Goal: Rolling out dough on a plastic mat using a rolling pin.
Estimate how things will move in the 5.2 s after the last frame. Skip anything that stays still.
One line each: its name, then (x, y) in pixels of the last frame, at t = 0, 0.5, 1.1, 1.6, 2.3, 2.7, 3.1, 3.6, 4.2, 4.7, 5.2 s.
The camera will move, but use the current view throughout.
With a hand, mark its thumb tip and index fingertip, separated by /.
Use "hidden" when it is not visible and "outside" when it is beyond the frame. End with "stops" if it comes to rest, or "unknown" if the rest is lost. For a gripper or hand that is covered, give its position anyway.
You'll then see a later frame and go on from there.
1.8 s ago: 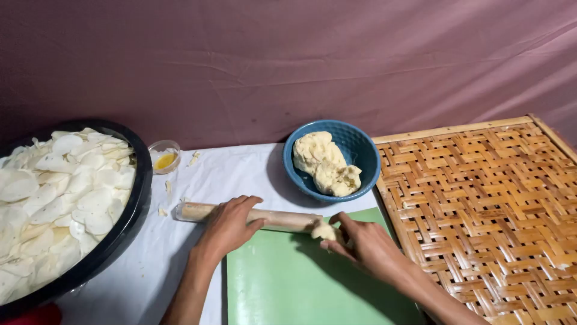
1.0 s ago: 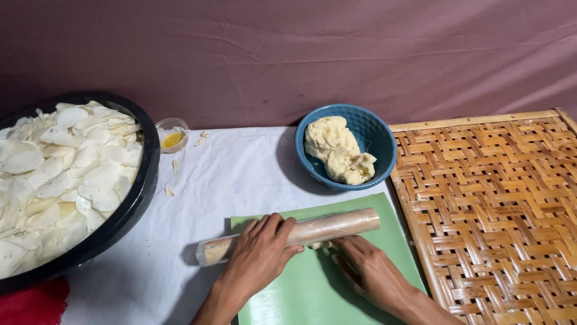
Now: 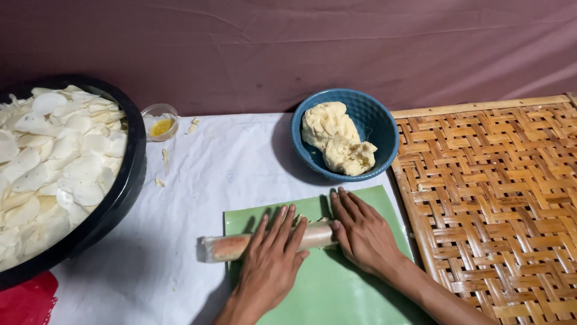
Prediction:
plastic-wrapped wooden rolling pin: (289, 239) (291, 238) (288, 247) (288, 248) (290, 253) (293, 241) (292, 256) (295, 277) (298, 273) (277, 244) (291, 228)
small piece of dough: (314, 226) (315, 227) (313, 227) (312, 229) (310, 235) (315, 234) (312, 235) (314, 241) (314, 242) (315, 250) (317, 245)
left hand: (307, 252)/(302, 218) (306, 251)/(298, 214) (287, 245)/(273, 212) (289, 250)/(273, 217) (288, 261)/(275, 230) (288, 218)/(271, 189) (289, 249)/(275, 221) (299, 294)/(280, 255) (298, 291)/(288, 252) (279, 258)/(272, 232) (293, 242)/(281, 220)
right hand: (334, 223)/(336, 192) (331, 234)/(335, 200) (336, 241)/(348, 204) (334, 252)/(350, 211) (337, 249)/(345, 213) (333, 217)/(341, 189) (336, 247)/(341, 211) (344, 290)/(347, 247) (341, 240)/(334, 235) (361, 203)/(371, 194) (333, 208)/(339, 204)

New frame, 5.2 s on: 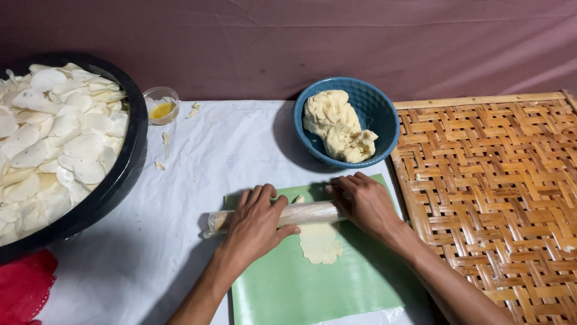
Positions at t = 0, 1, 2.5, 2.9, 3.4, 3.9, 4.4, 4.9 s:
plastic-wrapped wooden rolling pin: (292, 215) (296, 227) (302, 251) (301, 238) (307, 257) (299, 201) (295, 215) (291, 228)
small piece of dough: (317, 232) (317, 231) (315, 227) (318, 227) (317, 231) (318, 234) (311, 231) (314, 218)
left hand: (293, 229)/(283, 206) (299, 228)/(282, 198) (298, 255)/(277, 225) (298, 229)/(276, 200) (284, 275)/(285, 243) (289, 185)/(281, 163) (275, 196)/(272, 170) (267, 219)/(265, 186)
right hand: (334, 196)/(340, 192) (330, 217)/(333, 182) (331, 245)/(334, 204) (329, 219)/(331, 183) (348, 244)/(344, 218) (326, 190)/(331, 192) (313, 223)/(320, 189) (300, 258)/(310, 218)

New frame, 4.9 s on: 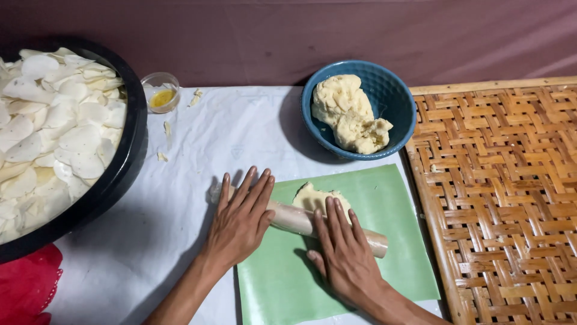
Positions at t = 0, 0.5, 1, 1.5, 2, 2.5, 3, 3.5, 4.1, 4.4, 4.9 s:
plastic-wrapped wooden rolling pin: (298, 221) (277, 230) (259, 201) (288, 216) (278, 228) (283, 233) (284, 240) (282, 241) (285, 247) (299, 266) (302, 270)
small piece of dough: (322, 212) (322, 223) (306, 234) (280, 236) (279, 229) (282, 231) (280, 227) (282, 227) (281, 230) stops
green plastic mat: (330, 240) (330, 240) (299, 252) (261, 248) stops
left hand: (273, 212)/(271, 177) (239, 239)/(245, 209) (216, 226)/(208, 195) (251, 235)/(247, 212) (269, 234)/(257, 200) (271, 244)/(253, 211) (261, 234)/(241, 201) (267, 240)/(244, 209) (258, 234)/(229, 206) (281, 287)/(255, 256) (294, 300)/(266, 267)
right hand: (307, 253)/(318, 211) (377, 184)/(381, 162) (363, 211)/(374, 210) (324, 192)/(339, 194) (315, 220)/(311, 185) (317, 234)/(315, 194) (313, 210)/(314, 171) (316, 217)/(316, 178) (304, 204)/(305, 164) (323, 254)/(328, 210) (333, 265)/(332, 222)

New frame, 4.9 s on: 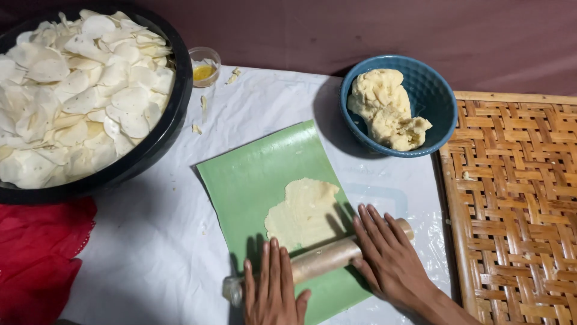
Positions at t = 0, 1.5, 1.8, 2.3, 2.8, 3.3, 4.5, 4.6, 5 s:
plastic-wrapped wooden rolling pin: (320, 259) (312, 247) (312, 243) (304, 207) (304, 213) (303, 223) (309, 200) (315, 202) (316, 209)
small piece of dough: (305, 219) (306, 252) (310, 250) (306, 244) (306, 246) (308, 249) (299, 244) (299, 244) (308, 248)
left hand: (309, 287)/(284, 252) (285, 267)/(286, 237) (308, 266)/(282, 227) (293, 183)/(271, 152) (292, 197)/(276, 165) (298, 239)/(288, 197) (297, 217)/(285, 193) (304, 218)/(292, 193) (305, 220)/(297, 196)
right hand: (352, 259)/(356, 217) (361, 289)/(367, 292) (350, 246)/(356, 205) (333, 173)/(329, 145) (338, 195)/(350, 157) (359, 210)/(361, 174) (293, 272)/(305, 222) (295, 280)/(296, 236) (373, 192)/(382, 189)

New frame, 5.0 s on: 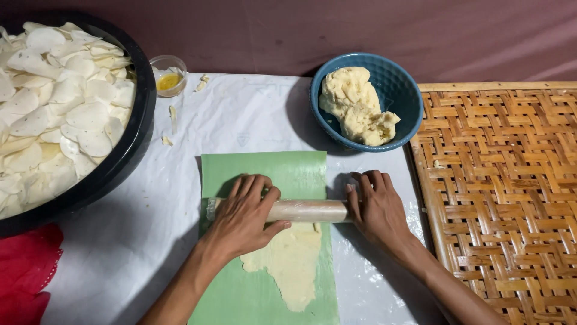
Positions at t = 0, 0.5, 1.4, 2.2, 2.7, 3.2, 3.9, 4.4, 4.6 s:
plastic-wrapped wooden rolling pin: (294, 210) (291, 225) (282, 246) (286, 199) (285, 219) (293, 222) (292, 235) (298, 253) (294, 234)
small piece of dough: (288, 250) (292, 247) (295, 248) (294, 219) (290, 218) (293, 214) stops
green plastic mat: (265, 239) (265, 239) (265, 239) (269, 221) stops
left hand: (284, 222)/(274, 199) (283, 240)/(270, 200) (288, 260)/(270, 221) (288, 202)/(270, 179) (273, 217)/(258, 184) (270, 190)/(247, 162) (274, 227)/(257, 196) (290, 280)/(267, 242) (283, 235)/(260, 202)
right hand: (348, 189)/(357, 185) (339, 242)/(353, 202) (337, 253)/(347, 214) (323, 206)/(328, 163) (313, 200)/(321, 159) (319, 217)/(321, 174) (323, 215)/(324, 176) (338, 260)/(334, 221) (326, 227)/(327, 188)

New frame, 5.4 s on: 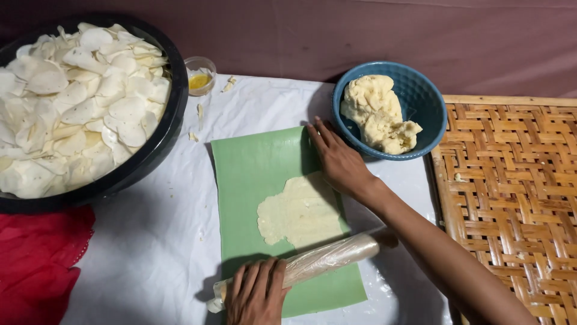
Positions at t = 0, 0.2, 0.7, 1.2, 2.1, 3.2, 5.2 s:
plastic-wrapped wooden rolling pin: (304, 266) (300, 267) (299, 248) (296, 213) (303, 252) (254, 219) (277, 227)
small piece of dough: (305, 216) (302, 232) (297, 267) (294, 260) (296, 269) (301, 231) (325, 193)
green plastic mat: (284, 218) (281, 230) (267, 244) (267, 244) (267, 244) (274, 222) (308, 217)
left hand: (285, 290)/(282, 262) (276, 289)/(275, 260) (286, 270)/(280, 235) (294, 195)/(274, 167) (314, 292)/(290, 246) (227, 251)/(223, 231) (295, 277)/(280, 256)
right hand: (330, 155)/(312, 123) (325, 157)/(316, 130) (339, 242)/(341, 200) (327, 178)/(328, 146) (341, 275)/(337, 231) (327, 144)/(318, 128) (397, 142)/(415, 105)

